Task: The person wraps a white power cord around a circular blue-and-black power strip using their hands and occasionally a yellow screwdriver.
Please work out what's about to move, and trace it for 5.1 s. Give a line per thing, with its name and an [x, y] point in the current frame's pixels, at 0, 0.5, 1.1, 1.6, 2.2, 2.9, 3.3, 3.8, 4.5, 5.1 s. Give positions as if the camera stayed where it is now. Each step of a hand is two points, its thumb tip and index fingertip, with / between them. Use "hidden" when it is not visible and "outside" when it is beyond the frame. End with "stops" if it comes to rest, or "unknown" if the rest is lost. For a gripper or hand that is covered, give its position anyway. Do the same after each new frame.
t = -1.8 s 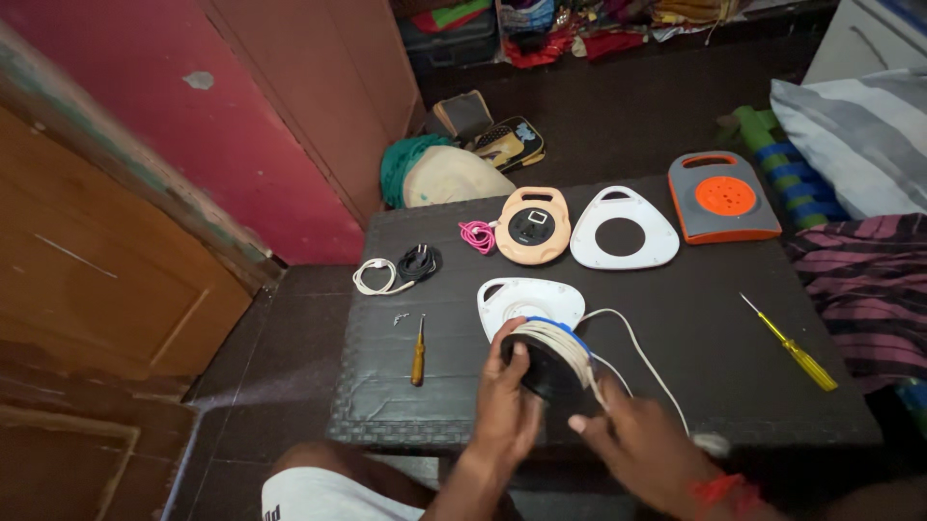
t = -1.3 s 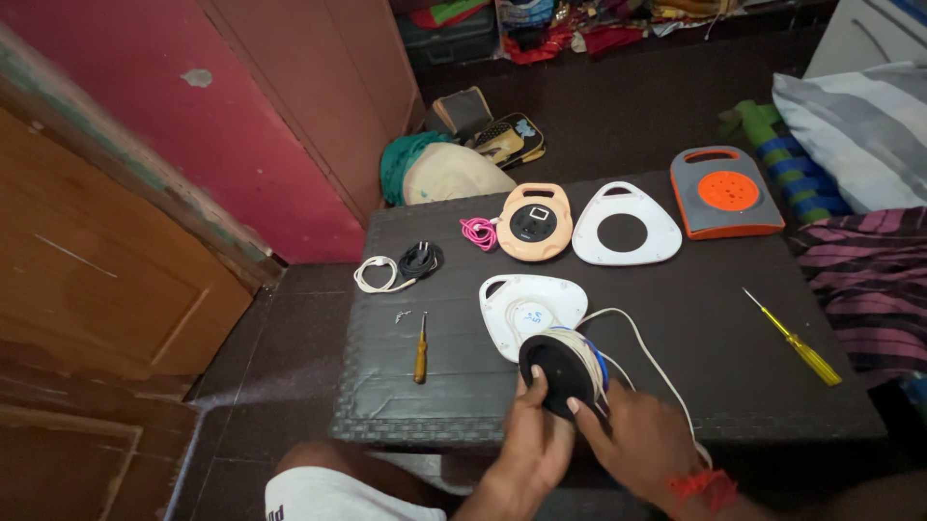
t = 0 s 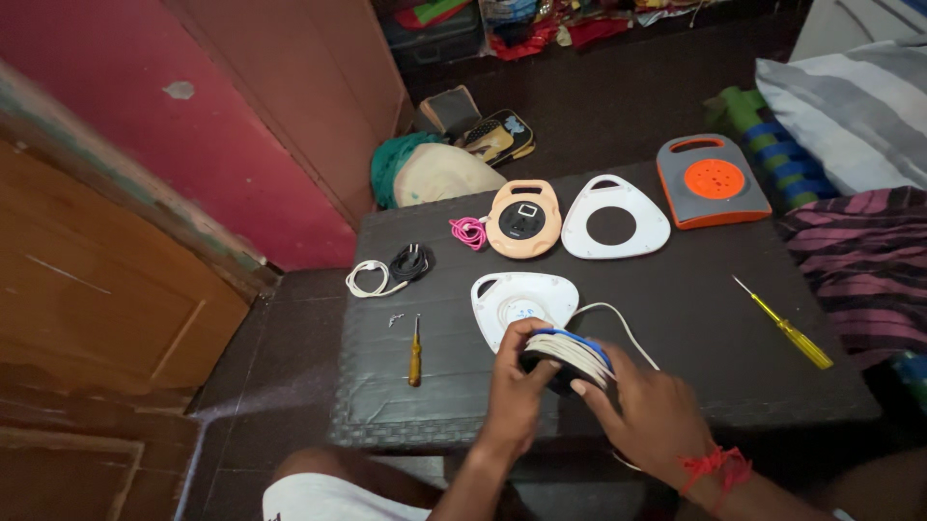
round blue-and-black power strip reel: [566, 363] [582, 378] [564, 369] [525, 352] [492, 341] [503, 348] [502, 347] [493, 337] [549, 365] [542, 365]
white power cord: [626, 329] [631, 326] [625, 327] [642, 369] [655, 365] [630, 371] [675, 325] [694, 277] [700, 292] [706, 331]
left hand: [561, 364]/[552, 329] [578, 385]/[601, 347] [565, 366]/[553, 327] [522, 345]/[527, 316] [488, 331]/[486, 307] [501, 336]/[501, 311] [499, 336]/[500, 311] [489, 326]/[487, 302] [554, 368]/[557, 318] [524, 344]/[521, 310]
right hand: [578, 387]/[595, 343] [577, 401]/[609, 365] [577, 388]/[598, 368] [647, 331]/[622, 338] [657, 366]/[676, 362] [649, 406]/[665, 390] [675, 319]/[674, 337] [742, 251]/[761, 280] [602, 367]/[582, 332] [559, 404]/[572, 314]

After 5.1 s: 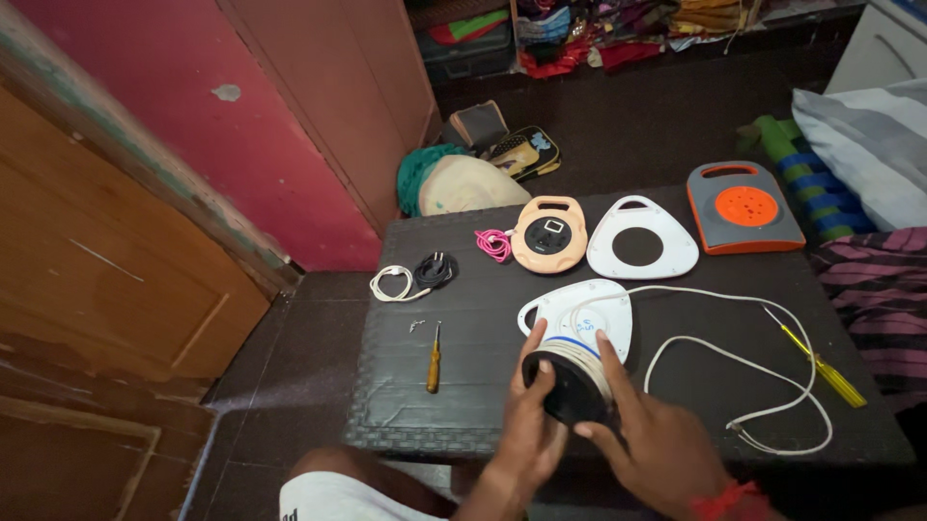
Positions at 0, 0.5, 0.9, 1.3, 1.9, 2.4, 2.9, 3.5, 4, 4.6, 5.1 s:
round blue-and-black power strip reel: [566, 382] [611, 394] [595, 383] [592, 382] [600, 397] [595, 390] [598, 390] [601, 405] [588, 391] [599, 413] [572, 387]
white power cord: [739, 362] [768, 366] [789, 383] [786, 382] [790, 382] [780, 384] [790, 377] [757, 356] [779, 349] [787, 345] [787, 345]
left hand: [549, 360]/[547, 326] [610, 403]/[614, 347] [583, 380]/[575, 347] [586, 385]/[577, 355] [613, 412]/[614, 373] [607, 406]/[594, 354] [586, 381]/[581, 357] [621, 427]/[613, 379] [572, 370]/[569, 346] [617, 420]/[617, 383] [535, 350]/[549, 331]
right hand: [582, 423]/[600, 334] [622, 407]/[612, 348] [610, 397]/[619, 346] [607, 401]/[609, 338] [609, 417]/[615, 369] [610, 423]/[622, 406] [600, 420]/[616, 386] [613, 434]/[628, 404] [606, 415]/[636, 421] [612, 432]/[625, 409] [611, 408]/[604, 363]

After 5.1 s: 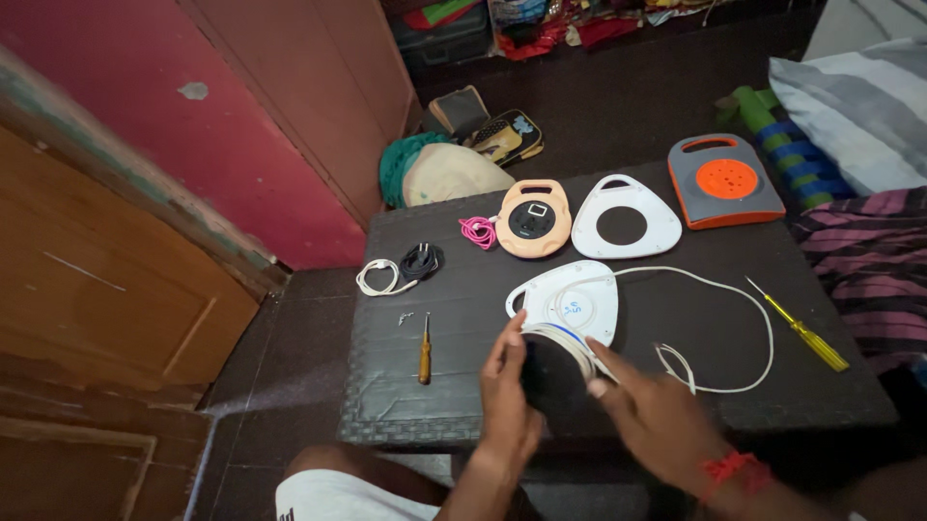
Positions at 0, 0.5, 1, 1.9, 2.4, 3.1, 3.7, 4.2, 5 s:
round blue-and-black power strip reel: [553, 368] [573, 376] [583, 378] [557, 381] [527, 357] [542, 362] [585, 361] [593, 375] [601, 387]
white power cord: [758, 311] [755, 311] [754, 307] [705, 316] [713, 333] [707, 336] [696, 335] [696, 317] [686, 314]
left hand: [515, 333]/[528, 313] [531, 341]/[551, 327] [568, 353]/[567, 342] [551, 348]/[554, 331] [490, 323]/[504, 307] [494, 340]/[506, 320] [586, 372]/[570, 339] [591, 378]/[591, 337] [598, 397]/[611, 355]
right hand: [592, 386]/[584, 341] [589, 386]/[593, 356] [589, 381]/[615, 370] [607, 387]/[632, 386] [595, 372]/[575, 356] [590, 397]/[577, 370] [607, 360]/[604, 312] [598, 381]/[592, 307] [608, 407]/[608, 369]

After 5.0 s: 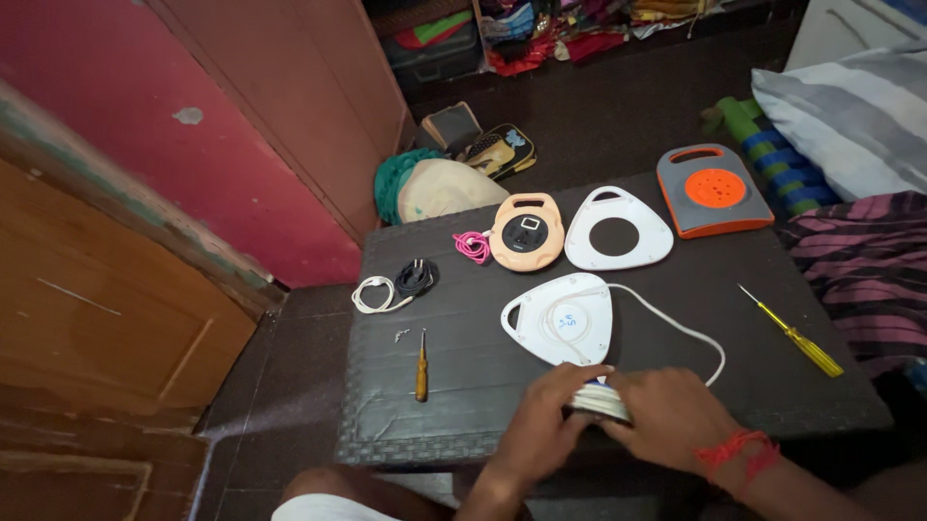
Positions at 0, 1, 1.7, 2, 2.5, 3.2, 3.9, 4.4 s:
round blue-and-black power strip reel: [597, 402] [582, 392] [576, 401] [572, 406] [577, 401] [558, 377] [618, 370] [633, 376]
white power cord: [679, 327] [625, 317] [625, 330] [614, 333] [568, 365] [601, 382] [634, 378] [667, 402]
left hand: [594, 413]/[605, 370] [594, 399]/[580, 363] [595, 406]/[575, 370] [563, 374]/[562, 363] [574, 374]/[559, 363] [530, 378]/[533, 364] [560, 377]/[550, 356] [588, 379]/[576, 357]
right hand: [605, 423]/[604, 384] [590, 410]/[594, 370] [603, 414]/[584, 369] [583, 395]/[588, 369] [599, 391]/[582, 351] [581, 392]/[590, 355] [620, 348]/[605, 329] [623, 346]/[607, 331]

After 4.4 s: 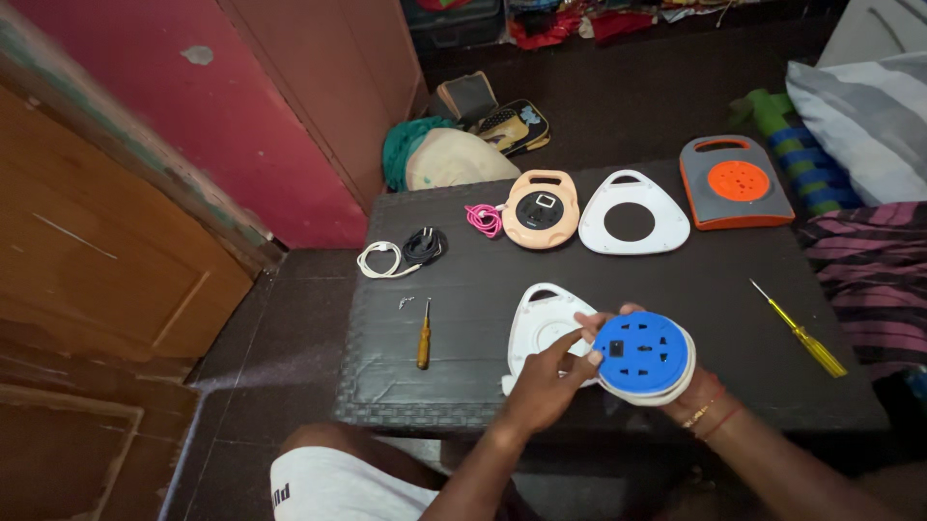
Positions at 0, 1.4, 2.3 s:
round blue-and-black power strip reel: [643, 357] [580, 382] [583, 367]
white power cord: [675, 385] [560, 363] [562, 370]
white triangular casing base with blue writing: [553, 333] [553, 333] [586, 349]
left hand: [599, 357]/[585, 336] [569, 354]/[558, 347] [548, 383]/[547, 329]
right hand: [636, 327]/[620, 312] [589, 418]/[560, 338] [587, 404]/[557, 323]

